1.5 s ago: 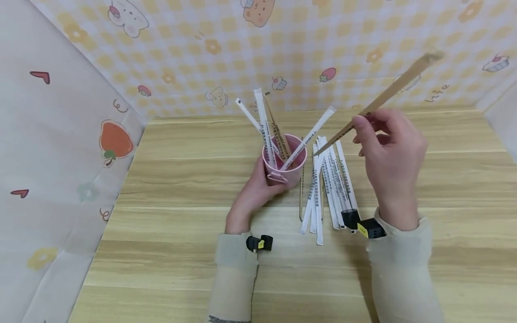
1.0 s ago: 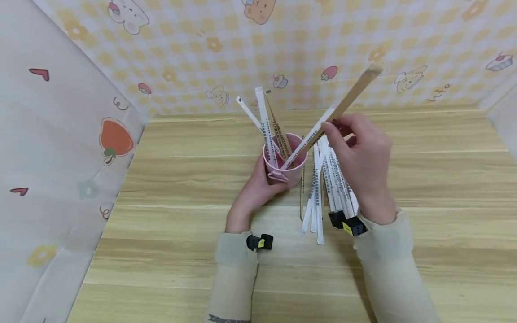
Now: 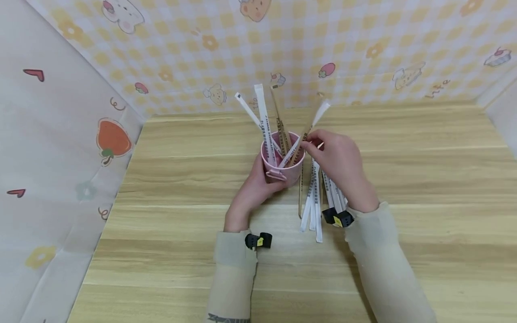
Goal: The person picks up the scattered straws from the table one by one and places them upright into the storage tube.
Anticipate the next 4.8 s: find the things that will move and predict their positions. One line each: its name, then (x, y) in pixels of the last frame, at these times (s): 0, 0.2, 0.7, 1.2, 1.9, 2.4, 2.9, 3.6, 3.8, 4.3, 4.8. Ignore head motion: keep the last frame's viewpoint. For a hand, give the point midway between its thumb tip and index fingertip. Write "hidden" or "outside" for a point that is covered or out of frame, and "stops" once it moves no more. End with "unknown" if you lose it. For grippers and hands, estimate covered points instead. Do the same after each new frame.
white paper-wrapped straw: (346, 180) (346, 180) (346, 180) (346, 180) (347, 180) (356, 168) (360, 133) (368, 105) (361, 106) (318, 126) (306, 131)
right hand: (302, 142) (305, 141) (331, 146) (343, 160) (345, 171) (353, 157) (359, 127) (363, 112) (353, 113) (323, 120) (305, 132)

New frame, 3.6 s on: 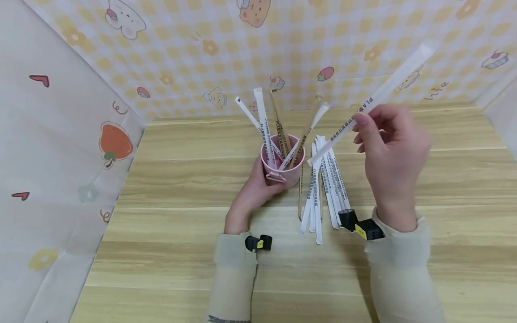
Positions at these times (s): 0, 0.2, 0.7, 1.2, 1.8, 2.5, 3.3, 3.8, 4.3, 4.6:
white paper-wrapped straw: (364, 109) (357, 109) (316, 128) (304, 134) stops
white paper-wrapped straw: (317, 194) (317, 194) (317, 194) (317, 194) (317, 194) (317, 194) (315, 193) (313, 191) (325, 178) (335, 161)
right hand: (359, 115) (350, 116) (321, 123) (304, 134) (299, 141) (327, 138) (314, 177) (316, 177) (327, 164) (337, 149)

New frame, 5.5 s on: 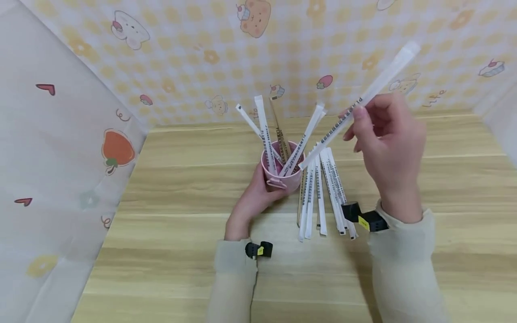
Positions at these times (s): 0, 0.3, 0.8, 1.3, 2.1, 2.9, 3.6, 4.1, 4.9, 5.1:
white paper-wrapped straw: (358, 107) (312, 117) (284, 124) (276, 135) stops
white paper-wrapped straw: hidden hidden hidden hidden hidden (339, 189) (340, 190) (340, 190) (347, 172) (347, 152)
right hand: (355, 108) (316, 107) (283, 122) (275, 134) (287, 136) (336, 154) (338, 182) (339, 187) (343, 166) (345, 150)

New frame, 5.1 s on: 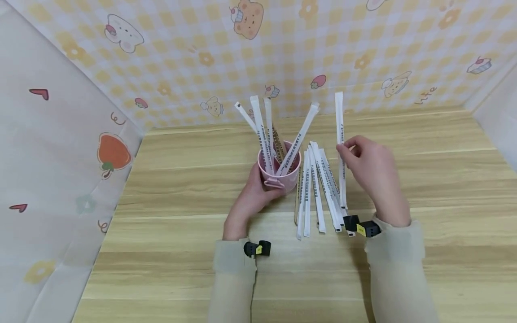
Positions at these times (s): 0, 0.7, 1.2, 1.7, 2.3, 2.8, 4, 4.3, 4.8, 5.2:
white paper-wrapped straw: (341, 150) (328, 135) (298, 139) stops
white paper-wrapped straw: (335, 191) (335, 191) (335, 191) (335, 191) (335, 191) (335, 191) (338, 186) (341, 177) (340, 145) (342, 128)
right hand: (339, 148) (326, 131) (298, 144) (297, 150) (321, 145) (330, 168) (331, 179) (336, 167) (338, 139) (340, 128)

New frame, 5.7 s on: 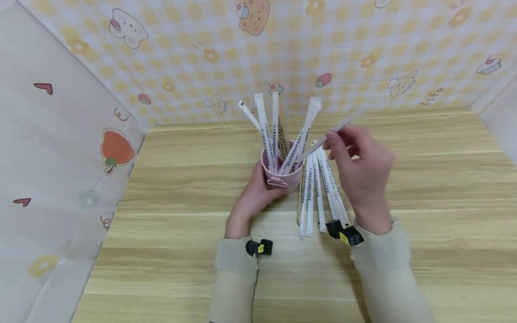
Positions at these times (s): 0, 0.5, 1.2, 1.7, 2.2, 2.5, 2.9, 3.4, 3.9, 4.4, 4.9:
white paper-wrapped straw: (330, 136) (313, 135) (303, 136) stops
white paper-wrapped straw: (333, 186) (333, 186) (333, 186) (333, 186) (333, 186) (333, 186) (331, 186) (329, 188) (333, 183) (338, 158) (353, 121)
right hand: (328, 132) (310, 139) (299, 148) (311, 148) (324, 159) (327, 167) (326, 176) (326, 183) (331, 180) (334, 156) (344, 131)

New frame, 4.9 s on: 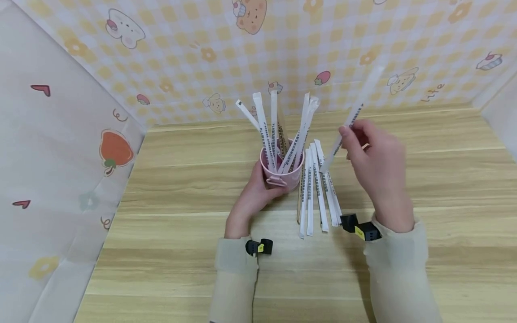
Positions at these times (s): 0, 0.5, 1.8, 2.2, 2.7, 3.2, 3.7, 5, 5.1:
white paper-wrapped straw: (351, 119) (358, 120) (303, 139) stops
white paper-wrapped straw: (329, 182) (329, 182) (329, 182) (329, 182) (329, 182) (329, 182) (325, 182) (342, 121) (345, 117)
right hand: (342, 129) (342, 127) (299, 156) (311, 150) (324, 159) (326, 175) (323, 181) (335, 132) (336, 130)

